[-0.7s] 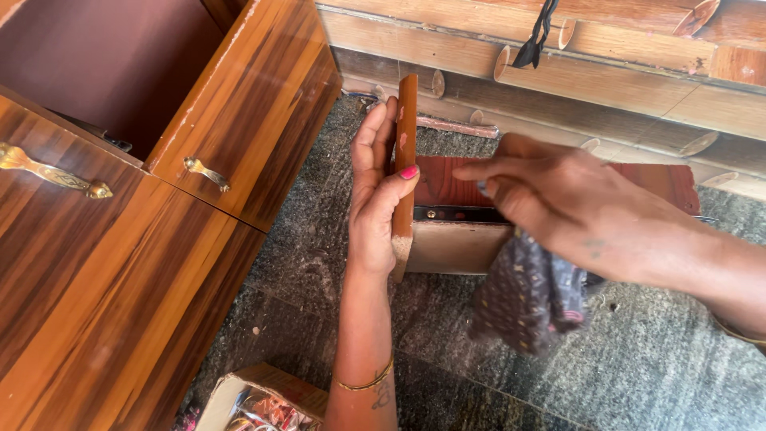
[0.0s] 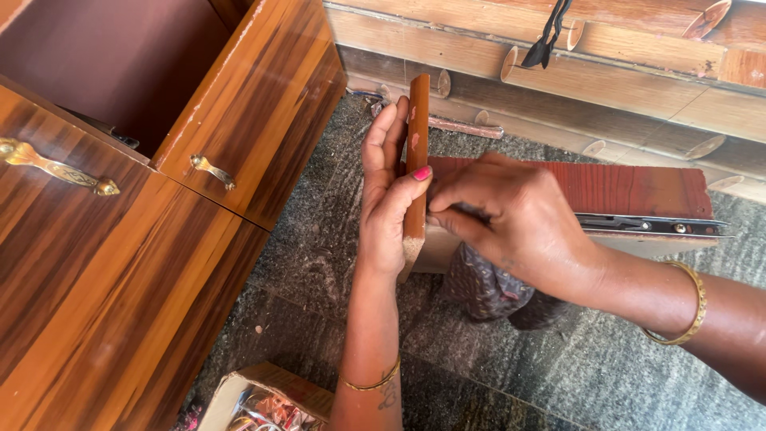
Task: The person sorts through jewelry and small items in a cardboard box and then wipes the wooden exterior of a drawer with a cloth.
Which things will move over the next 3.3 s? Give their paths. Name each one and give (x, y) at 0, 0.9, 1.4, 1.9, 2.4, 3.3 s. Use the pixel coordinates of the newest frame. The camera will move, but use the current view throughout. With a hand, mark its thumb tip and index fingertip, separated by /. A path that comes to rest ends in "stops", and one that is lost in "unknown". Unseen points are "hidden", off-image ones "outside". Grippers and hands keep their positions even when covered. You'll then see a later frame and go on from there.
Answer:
dark patterned cloth: (497, 285) (499, 285) (488, 277) (489, 279) (455, 278) (486, 282)
right hand: (442, 217)/(437, 201) (469, 208)/(440, 212) (454, 215)/(447, 203) (450, 227)/(433, 216) (441, 215)/(438, 200) (446, 215)/(440, 206)

